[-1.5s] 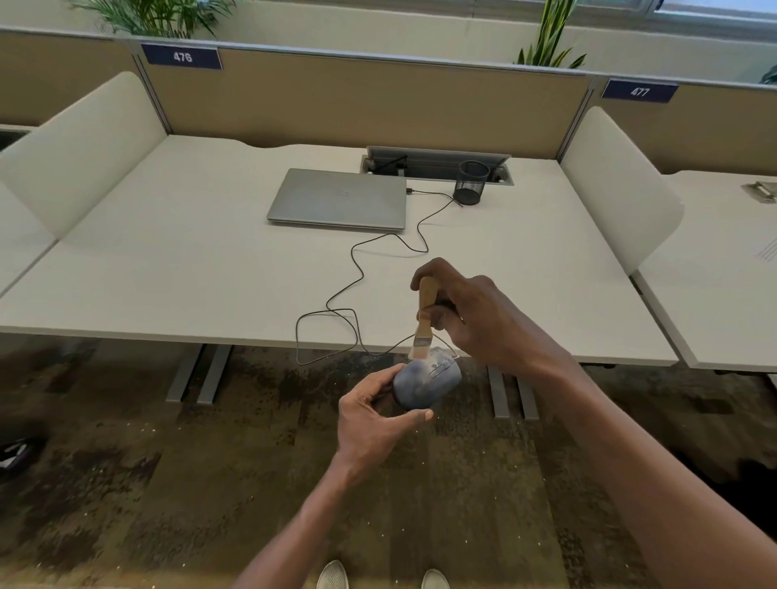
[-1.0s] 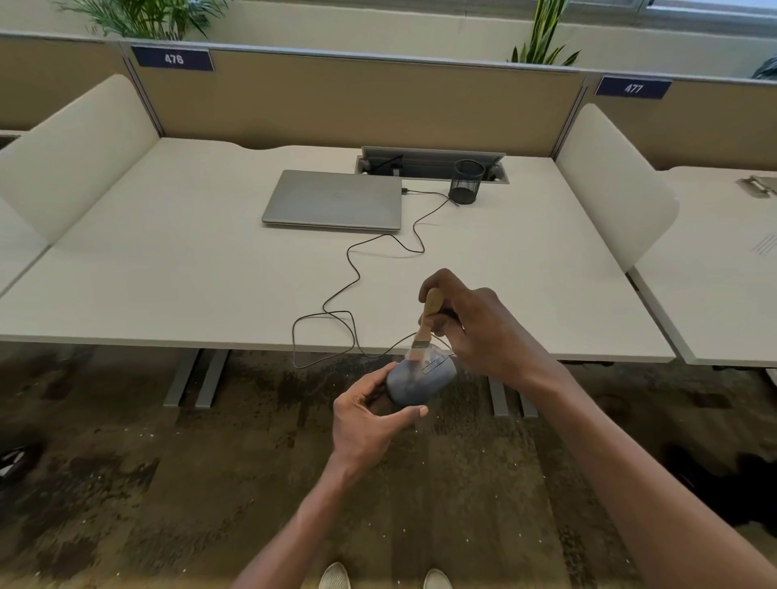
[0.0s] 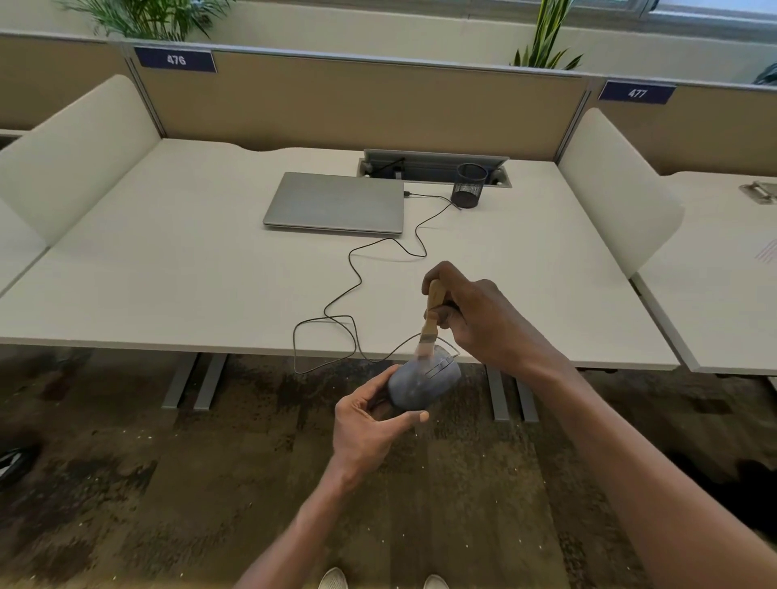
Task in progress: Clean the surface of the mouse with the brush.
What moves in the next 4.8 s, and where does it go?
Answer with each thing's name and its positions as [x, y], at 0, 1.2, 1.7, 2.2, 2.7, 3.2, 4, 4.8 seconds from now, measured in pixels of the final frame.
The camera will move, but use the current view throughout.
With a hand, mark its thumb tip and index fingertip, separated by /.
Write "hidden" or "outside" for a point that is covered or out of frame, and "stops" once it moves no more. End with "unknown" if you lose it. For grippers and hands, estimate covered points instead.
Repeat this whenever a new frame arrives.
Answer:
dark gray wired mouse: [424, 380] [421, 411] [420, 422] [419, 428] stops
small wooden-handled brush: [431, 321] [433, 338] [442, 362] [452, 363] [458, 375] [467, 375] [456, 364] [454, 361]
left hand: [425, 416]/[395, 365] [421, 450]/[398, 396] [418, 463]/[395, 407] [416, 471]/[393, 413] stops
right hand: [446, 307]/[430, 292] [438, 328]/[426, 300] [446, 350]/[441, 327] [454, 354]/[453, 329] [464, 365]/[467, 343] [471, 365]/[474, 344] [466, 353]/[461, 335] [457, 348]/[451, 313]

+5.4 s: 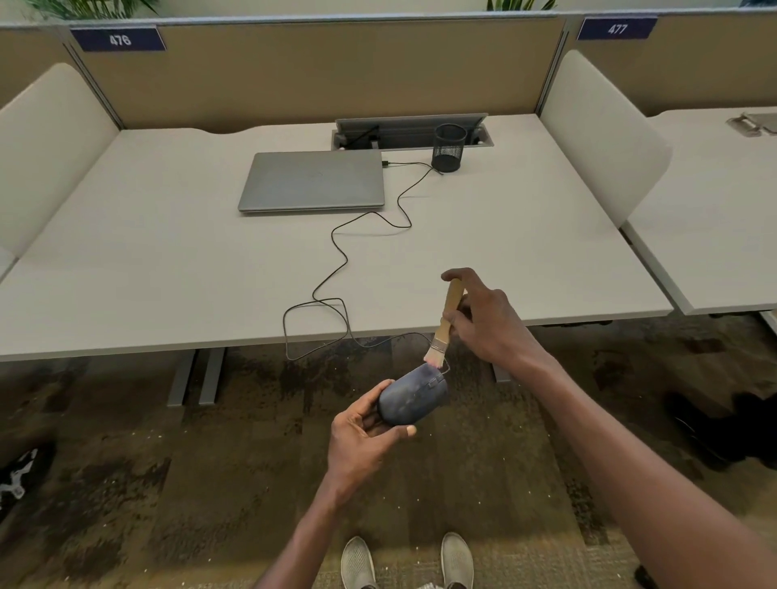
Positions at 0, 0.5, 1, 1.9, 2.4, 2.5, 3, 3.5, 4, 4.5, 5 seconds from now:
small wooden-handled brush: [446, 324] [463, 325] [463, 332] [445, 321] [440, 328] [447, 327] [455, 327] [420, 332] [400, 342] [380, 360] [389, 337]
right hand: [449, 310]/[445, 275] [469, 315]/[472, 287] [465, 320]/[469, 292] [450, 313]/[459, 291] [441, 321]/[448, 295] [450, 319]/[454, 293] [460, 317]/[459, 287] [424, 323]/[412, 297] [404, 333]/[392, 306] [377, 351]/[360, 317] [384, 325]/[371, 283]

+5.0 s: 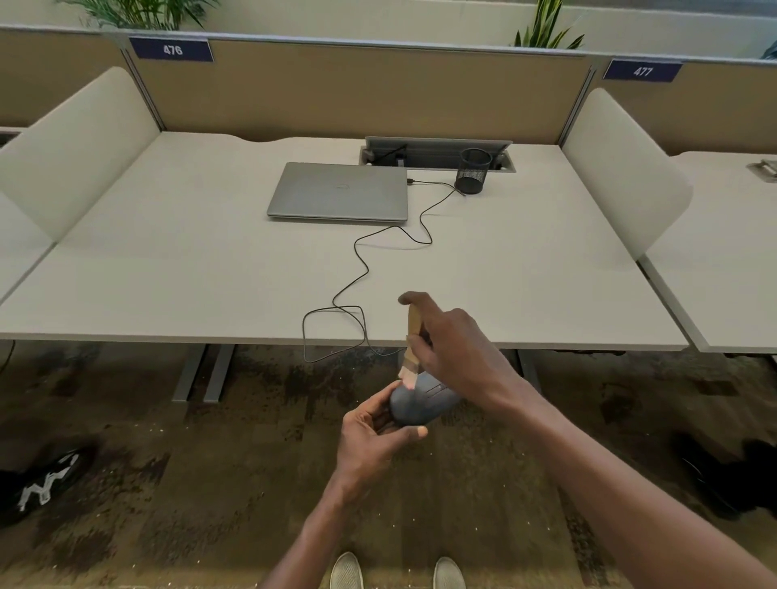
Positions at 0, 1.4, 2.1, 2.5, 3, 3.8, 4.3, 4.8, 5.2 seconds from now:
small wooden-handled brush: [413, 345] [442, 345] [440, 344] [444, 342] [448, 329] [477, 331] [480, 331] [495, 332] [475, 338]
right hand: [408, 333]/[399, 292] [442, 334]/[448, 305] [441, 335]/[455, 313] [444, 334]/[457, 314] [450, 315]/[459, 273] [477, 321]/[486, 276] [483, 322]/[492, 289] [499, 322]/[510, 293] [494, 329]/[477, 302]

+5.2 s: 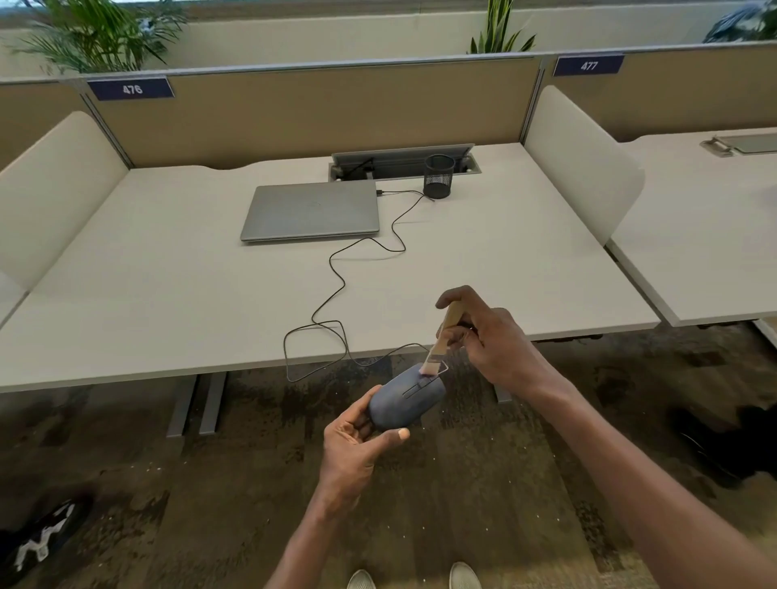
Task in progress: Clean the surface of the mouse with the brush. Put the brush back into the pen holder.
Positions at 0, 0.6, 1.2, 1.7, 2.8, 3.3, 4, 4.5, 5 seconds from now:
dark gray wired mouse: [407, 397] [405, 398] [408, 399] [412, 394] [404, 385] [366, 347] [416, 266] [445, 236] [430, 225]
small wooden-handled brush: [443, 339] [431, 335] [437, 327] [433, 325] [483, 330] [480, 320] [505, 225] [492, 153] [454, 120]
left hand: [408, 441]/[384, 391] [408, 439]/[384, 389] [412, 441]/[386, 390] [412, 436]/[391, 386] [406, 424]/[381, 376] [375, 383]/[344, 350] [440, 282]/[398, 275] [469, 248]/[434, 245] [452, 241]/[421, 231]
right hand: [462, 329]/[440, 304] [454, 323]/[432, 305] [435, 316]/[434, 271] [434, 311]/[445, 265] [488, 315]/[498, 276] [487, 309]/[508, 267] [509, 223]/[509, 194] [497, 150]/[489, 137] [467, 115]/[459, 108]

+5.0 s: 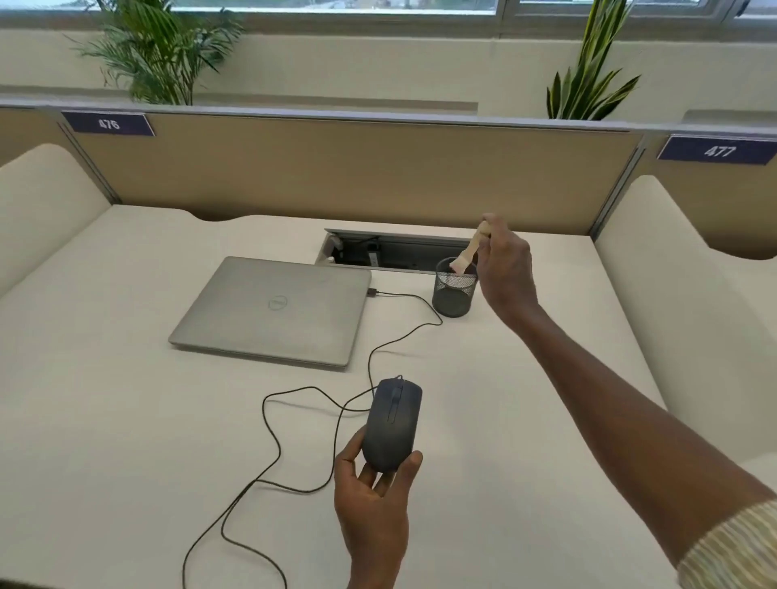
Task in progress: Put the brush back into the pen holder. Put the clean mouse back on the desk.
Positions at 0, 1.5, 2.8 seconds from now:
dark gray wired mouse: [392, 424] [416, 424] [421, 437]
small wooden-handled brush: [470, 248] [459, 278] [459, 278]
left hand: [422, 465]/[374, 436] [440, 454]/[399, 432] [441, 471]/[408, 441]
right hand: [496, 238]/[486, 223] [453, 431]/[442, 426] [448, 447]/[444, 464]

